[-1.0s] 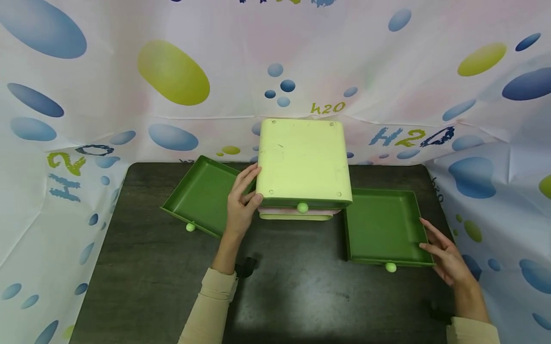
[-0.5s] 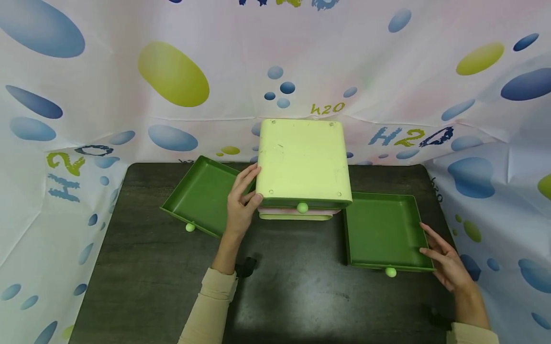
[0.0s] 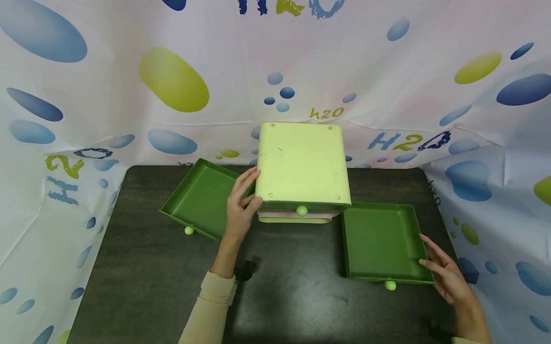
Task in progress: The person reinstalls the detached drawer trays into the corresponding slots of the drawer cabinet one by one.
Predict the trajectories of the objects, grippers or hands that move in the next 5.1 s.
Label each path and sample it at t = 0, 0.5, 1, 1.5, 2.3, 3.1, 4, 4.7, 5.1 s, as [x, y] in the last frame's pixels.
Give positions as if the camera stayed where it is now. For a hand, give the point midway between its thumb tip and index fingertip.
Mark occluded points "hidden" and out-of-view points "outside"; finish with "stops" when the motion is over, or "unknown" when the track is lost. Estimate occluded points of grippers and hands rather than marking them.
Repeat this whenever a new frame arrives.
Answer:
green drawer tray with knob: [384, 242] [384, 247] [382, 254] [378, 258] [374, 261] [363, 265] [352, 267] [343, 267] [332, 267]
right hand: [423, 247] [421, 254] [419, 260] [417, 263] [414, 266] [401, 272] [390, 273] [380, 273] [370, 273]

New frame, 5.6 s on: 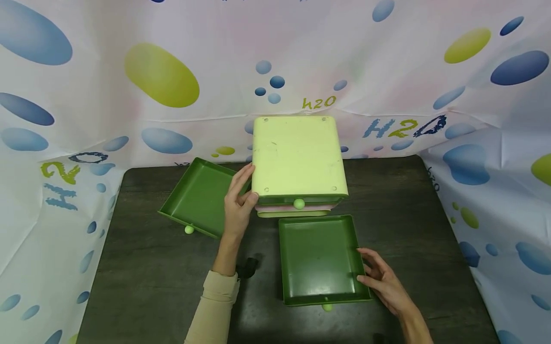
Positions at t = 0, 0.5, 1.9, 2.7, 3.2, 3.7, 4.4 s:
green drawer tray with knob: [321, 259] [315, 259] [302, 255] [299, 252] [298, 250] [297, 247] [297, 245]
right hand: [358, 262] [352, 262] [338, 259] [334, 256] [332, 253] [331, 250] [330, 246]

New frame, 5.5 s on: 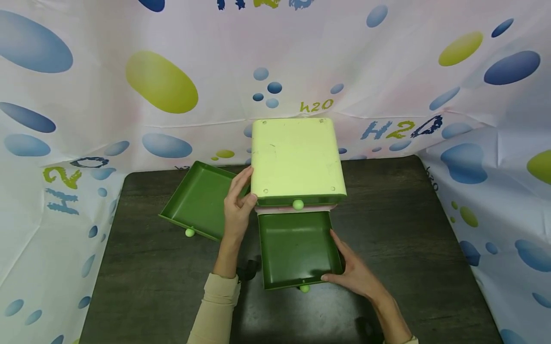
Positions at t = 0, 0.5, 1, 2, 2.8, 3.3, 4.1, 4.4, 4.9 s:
green drawer tray with knob: [298, 247] [299, 248] [298, 246] [297, 243] [297, 238] [296, 237] [295, 234] stops
right hand: [326, 253] [326, 259] [326, 258] [324, 253] [325, 247] [324, 244] [323, 238] stops

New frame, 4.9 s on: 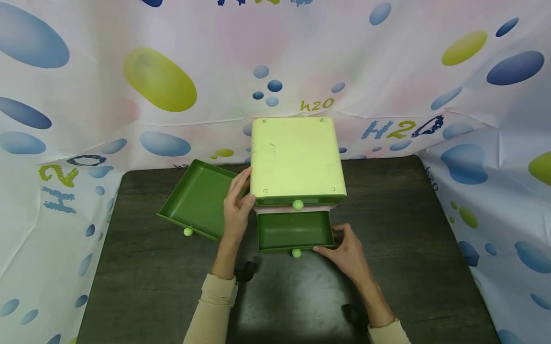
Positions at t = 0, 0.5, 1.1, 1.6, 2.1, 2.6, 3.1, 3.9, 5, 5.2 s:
green drawer tray with knob: [295, 230] [294, 227] [295, 225] [294, 224] [294, 223] [294, 222] [294, 222] [293, 221] stops
right hand: [323, 239] [322, 238] [323, 234] [322, 230] [322, 227] [322, 226] [323, 226] [323, 222] [322, 214] [322, 214]

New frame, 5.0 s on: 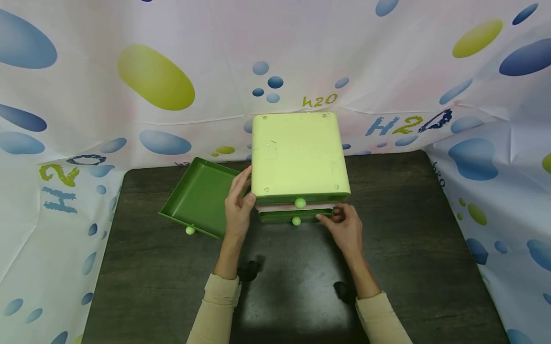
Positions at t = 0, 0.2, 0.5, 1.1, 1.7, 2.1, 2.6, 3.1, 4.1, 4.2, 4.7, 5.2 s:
left hand: [250, 180] [250, 180] [251, 181] [251, 181] [249, 183] [245, 187] [239, 193] [231, 200] [207, 200] [205, 199] [197, 200] [188, 200]
right hand: [325, 212] [325, 212] [325, 212] [325, 211] [331, 209] [343, 201] [345, 197] [346, 192] [347, 183] [346, 182] [346, 179] [343, 178]

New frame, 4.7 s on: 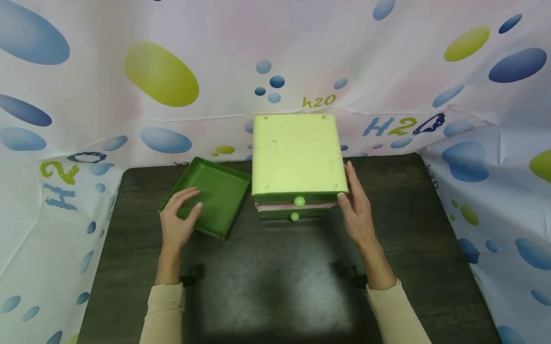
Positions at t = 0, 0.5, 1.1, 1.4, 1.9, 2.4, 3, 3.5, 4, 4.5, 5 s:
left hand: [198, 198] [189, 198] [182, 196] [182, 194] [180, 192] [180, 190] [181, 189] [181, 189] [181, 190] [181, 198] [180, 205]

